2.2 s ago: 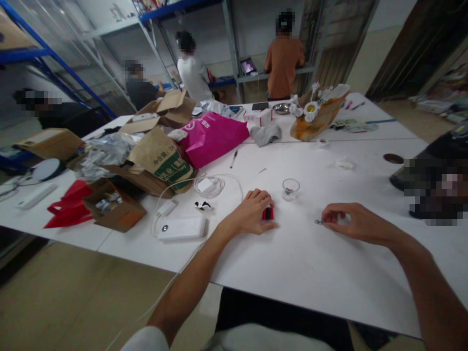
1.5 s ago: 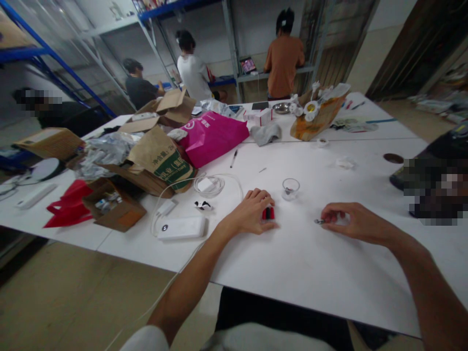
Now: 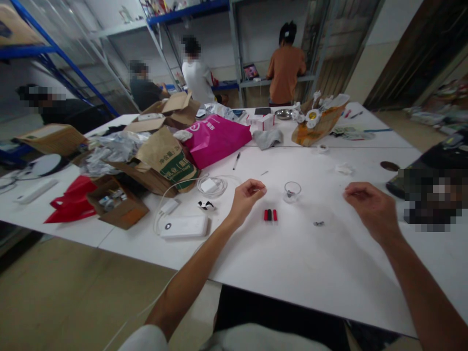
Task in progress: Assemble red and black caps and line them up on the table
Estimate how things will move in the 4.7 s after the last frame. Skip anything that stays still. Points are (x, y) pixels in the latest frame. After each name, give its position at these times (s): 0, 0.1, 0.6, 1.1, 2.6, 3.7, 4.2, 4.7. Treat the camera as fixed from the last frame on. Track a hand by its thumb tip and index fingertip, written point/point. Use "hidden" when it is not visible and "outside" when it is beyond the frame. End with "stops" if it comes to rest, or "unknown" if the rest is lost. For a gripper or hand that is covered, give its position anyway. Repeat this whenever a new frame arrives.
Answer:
left hand: (268, 192)/(264, 190) (266, 193)/(262, 189) (256, 191)/(254, 186) (253, 186)/(251, 183) (284, 202)/(285, 201) (277, 198)/(272, 210) (279, 199)/(273, 211) (279, 197)/(271, 215)
right hand: (341, 194)/(347, 193) (340, 195)/(345, 196) (294, 197)/(292, 190) (291, 197)/(292, 195) (293, 201)/(295, 201) (289, 200)/(288, 207) (287, 205)/(290, 204) (291, 204)/(293, 206)

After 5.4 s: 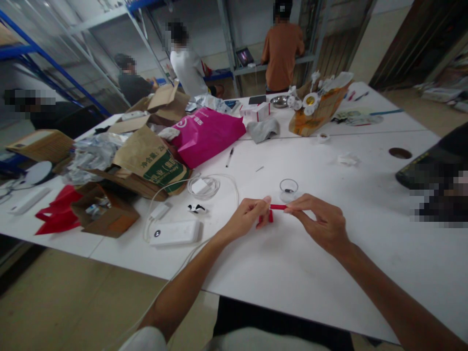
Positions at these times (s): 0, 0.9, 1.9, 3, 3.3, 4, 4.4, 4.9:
left hand: (271, 197)/(261, 226) (282, 210)/(276, 201) (278, 210)/(275, 205) (278, 206)/(275, 203) stops
right hand: (287, 211)/(285, 212) (286, 206)/(287, 207) (282, 208)/(284, 209) (281, 207)/(282, 206) (282, 208)/(281, 206) (283, 207)/(282, 203) stops

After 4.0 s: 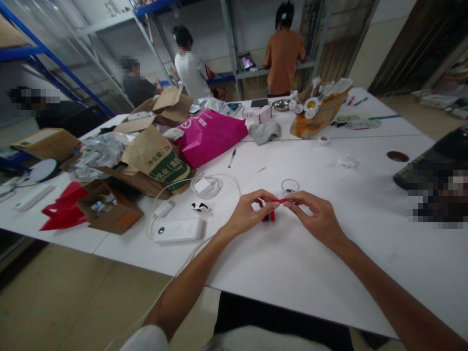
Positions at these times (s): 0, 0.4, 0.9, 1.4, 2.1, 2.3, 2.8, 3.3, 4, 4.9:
red cap: (279, 201) (280, 200) (280, 201) (279, 202) (278, 204) (277, 205) (274, 205) (261, 187) (264, 187) (269, 193)
left hand: (281, 203)/(279, 202) (280, 204)/(278, 201) (278, 202)/(279, 202) (278, 199)/(274, 211) (281, 210)/(282, 203) (281, 209)/(283, 202) (275, 198)/(280, 201) (262, 185)/(266, 179) (268, 193)/(268, 183) (277, 206)/(272, 185)
right hand: (285, 205)/(284, 201) (285, 204)/(285, 201) (286, 203)/(284, 200) (286, 204)/(284, 202) (285, 206)/(284, 205) (286, 207)/(284, 206) (288, 205)/(285, 203) (291, 200)/(291, 199) stops

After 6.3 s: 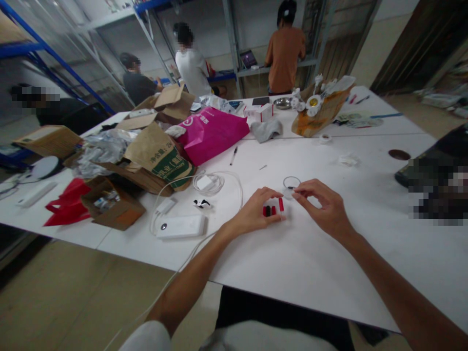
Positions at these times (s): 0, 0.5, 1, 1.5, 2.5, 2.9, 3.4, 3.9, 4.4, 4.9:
small metal clip: (292, 191) (292, 191) (292, 192) (310, 182) (323, 218) stops
left hand: (286, 221)/(285, 200) (283, 228)/(281, 208) (283, 228)/(281, 207) (286, 229)/(285, 204) (285, 225)/(287, 214) (279, 225)/(287, 208) (274, 224)/(284, 208) (272, 224)/(282, 208) (275, 204)/(276, 203) (268, 198)/(269, 195)
right hand: (295, 196)/(295, 194) (295, 195)/(294, 194) (294, 195)/(294, 194) (309, 185)/(313, 182) (324, 222)/(323, 218) (327, 222)/(326, 218) (326, 222)/(325, 219) (327, 221)/(325, 216) (345, 199)/(350, 197) (350, 202)/(351, 200)

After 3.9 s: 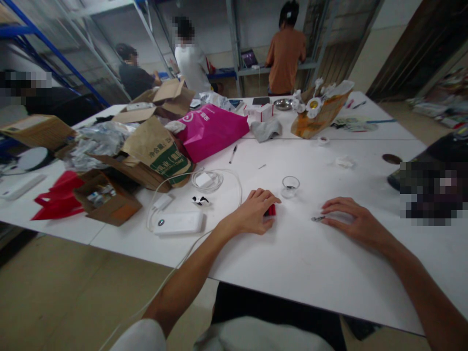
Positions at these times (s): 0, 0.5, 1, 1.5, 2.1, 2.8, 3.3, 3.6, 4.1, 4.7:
left hand: (271, 222)/(280, 206) (275, 202)/(275, 201) (267, 196)/(269, 193) (268, 193)/(264, 191) (270, 189)/(264, 187) (269, 189)/(264, 186) (268, 186)/(264, 186) (266, 184)/(262, 185) (265, 184)/(261, 185) (282, 200)/(278, 189)
right hand: (323, 220)/(321, 215) (342, 199)/(346, 198) (346, 202)/(347, 201) (346, 201)/(348, 201) (347, 200)/(349, 199) (345, 199)/(349, 196) (319, 198)/(316, 189) (295, 195)/(288, 190) (296, 186)/(292, 187) (292, 191)/(292, 190)

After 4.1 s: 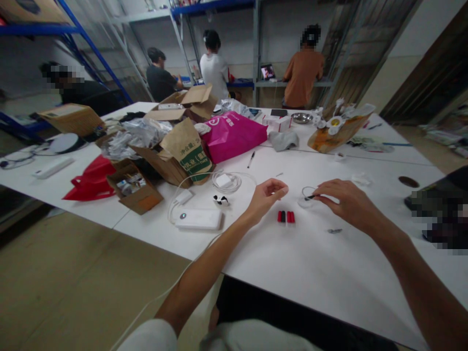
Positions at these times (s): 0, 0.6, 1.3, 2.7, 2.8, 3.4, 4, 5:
black cap with metal clip: (310, 198) (304, 199) (301, 203) stops
left hand: (292, 189)/(285, 190) (305, 207)/(300, 196) (298, 204)/(293, 207) (298, 207)/(296, 205) stops
right hand: (318, 196)/(312, 196) (314, 200)/(312, 198) (311, 201)/(312, 213) (307, 204)/(305, 202) stops

